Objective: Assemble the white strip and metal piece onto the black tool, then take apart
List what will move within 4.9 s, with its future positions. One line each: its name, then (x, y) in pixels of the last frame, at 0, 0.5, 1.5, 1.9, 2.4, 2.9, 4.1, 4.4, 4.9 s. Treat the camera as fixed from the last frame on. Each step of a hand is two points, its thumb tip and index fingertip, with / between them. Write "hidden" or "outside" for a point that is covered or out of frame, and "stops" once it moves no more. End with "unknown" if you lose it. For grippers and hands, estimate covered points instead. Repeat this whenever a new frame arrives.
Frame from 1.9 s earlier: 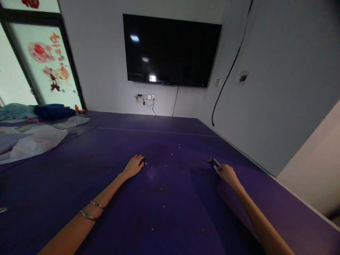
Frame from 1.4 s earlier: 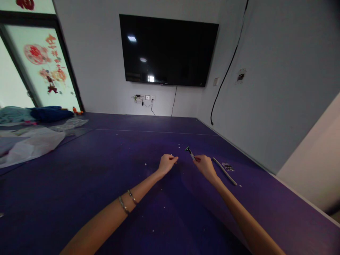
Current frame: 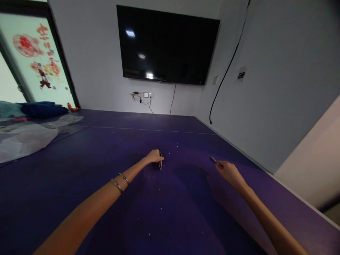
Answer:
white toothbrush: (218, 164) (222, 169) (187, 162) (169, 162) stops
metal razor blade cartridges: (226, 166) (226, 166) (226, 166) (226, 166) (226, 166) (226, 166) (227, 165) (211, 161) (178, 159)
right hand: (216, 166)/(214, 163) (224, 171)/(225, 172) (189, 165)/(190, 169) (169, 163)/(171, 166) (167, 163)/(169, 164) (174, 160)/(175, 162) (230, 169)/(222, 164) (214, 165)/(208, 159) (181, 163)/(175, 157)

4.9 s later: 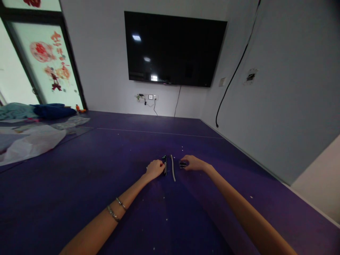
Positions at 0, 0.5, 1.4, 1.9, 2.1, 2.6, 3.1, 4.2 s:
black and silver razor: (165, 166) (165, 166) (165, 166) (165, 166) (165, 166) (165, 165) (166, 167) (155, 158)
left hand: (163, 164)/(163, 169) (163, 165)/(163, 169) (157, 160)/(154, 155) (157, 161)/(155, 156) (157, 160)/(155, 157) (168, 163)/(163, 163) (168, 163)/(166, 163) (158, 152)/(159, 156)
right hand: (186, 169)/(180, 162) (182, 167)/(177, 163) (190, 167)/(191, 161) stops

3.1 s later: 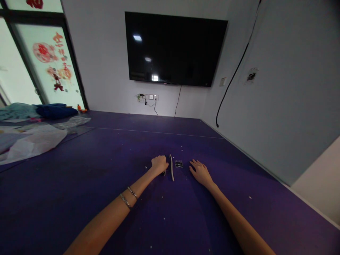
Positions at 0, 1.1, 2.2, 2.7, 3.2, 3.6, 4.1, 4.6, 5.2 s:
black and silver razor: (165, 167) (155, 158) (155, 159) (155, 155) (160, 154) (161, 153) (163, 154) (165, 155) (167, 155)
white toothbrush: (172, 168) (172, 168) (172, 168) (172, 168) (172, 168) (172, 168) (171, 167) (187, 145) (182, 149)
left hand: (167, 163)/(165, 163) (158, 152)/(158, 156) (158, 152)/(159, 157) (158, 147)/(160, 152) (160, 150)/(164, 151) (162, 149)/(166, 148) (167, 152)/(166, 150) (169, 158)/(167, 153) (172, 158)/(170, 154)
right hand: (191, 167)/(190, 162) (191, 167)/(190, 162) (191, 167)/(190, 162) (191, 167)/(190, 162) (191, 167)/(190, 162) (180, 163)/(182, 166) (171, 168)/(173, 170) (194, 150)/(190, 150) (192, 151)/(188, 149)

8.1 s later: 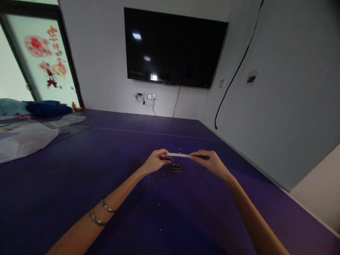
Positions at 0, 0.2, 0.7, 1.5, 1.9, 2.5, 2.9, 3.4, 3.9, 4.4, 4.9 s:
white toothbrush: (182, 155) (183, 154) (180, 157) (184, 155) (184, 157) (187, 158) (187, 159) (187, 158) (184, 159) (183, 155) (186, 149)
right hand: (193, 157)/(189, 156) (193, 157)/(189, 156) (192, 158)/(188, 156) (194, 158)/(190, 157) (194, 159)/(190, 158) (196, 160)/(192, 159) (196, 161)/(192, 160) (196, 160)/(192, 159) (194, 160)/(190, 159) (194, 158)/(190, 157) (196, 153)/(193, 151)

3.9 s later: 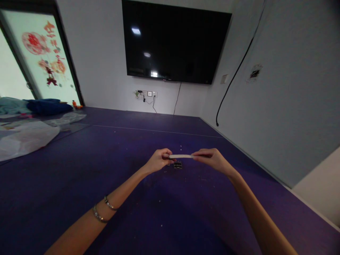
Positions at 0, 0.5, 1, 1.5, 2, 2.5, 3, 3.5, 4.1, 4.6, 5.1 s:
black and silver razor: (169, 159) (170, 158) (171, 157) (168, 149) (171, 151) (169, 150) (171, 150) (169, 149) (171, 150) (172, 150) (170, 148)
white toothbrush: (184, 156) (183, 153) (187, 146) (191, 145) (184, 163) (181, 165) (182, 166) (181, 167) (183, 163) (182, 166) (181, 167)
left hand: (174, 163)/(173, 158) (175, 163)/(174, 158) (175, 161)/(174, 156) (171, 152)/(171, 151) (172, 152)/(174, 155) stops
right hand: (195, 157)/(191, 156) (194, 155)/(190, 154) (197, 150)/(194, 148) (192, 152)/(191, 148) (185, 171)/(184, 165) (182, 175)/(182, 166) (183, 176)/(182, 167) (182, 178)/(181, 168) stops

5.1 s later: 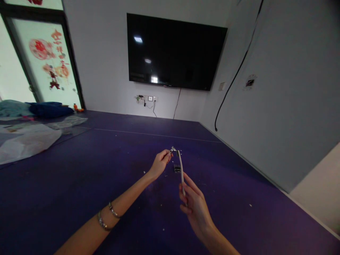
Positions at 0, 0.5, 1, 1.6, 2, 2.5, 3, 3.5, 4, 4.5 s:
black and silver razor: (171, 152) (172, 152) (173, 154) (172, 152) (172, 153) (171, 153) (170, 154) (171, 154) (171, 157) (171, 162)
white toothbrush: (182, 171) (183, 169) (182, 167) (182, 173) (182, 172) (189, 159) (198, 144) (188, 154) stops
right hand: (184, 182)/(182, 171) (183, 182)/(182, 171) (182, 181)/(182, 171) (181, 184)/(181, 174) (181, 184)/(181, 173) (188, 171)/(187, 162) (201, 146)/(197, 155) (195, 152)/(197, 163) stops

